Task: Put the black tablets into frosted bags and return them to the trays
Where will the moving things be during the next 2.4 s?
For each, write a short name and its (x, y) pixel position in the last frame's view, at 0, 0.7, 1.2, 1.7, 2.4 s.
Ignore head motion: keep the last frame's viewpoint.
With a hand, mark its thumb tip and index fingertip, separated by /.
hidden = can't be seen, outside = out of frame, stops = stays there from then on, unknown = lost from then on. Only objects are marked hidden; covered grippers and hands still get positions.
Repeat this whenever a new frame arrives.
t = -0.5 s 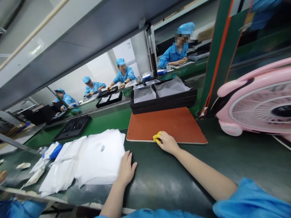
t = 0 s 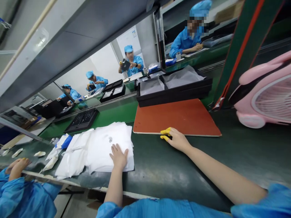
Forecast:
left hand: (125, 150)/(116, 146) (116, 132)/(108, 133) (115, 124)/(112, 124) (115, 125)/(114, 126) (114, 125)/(115, 127)
right hand: (164, 136)/(161, 134) (160, 134)/(155, 131) (168, 119)/(153, 124) (168, 120)/(152, 126) (167, 121)/(154, 128)

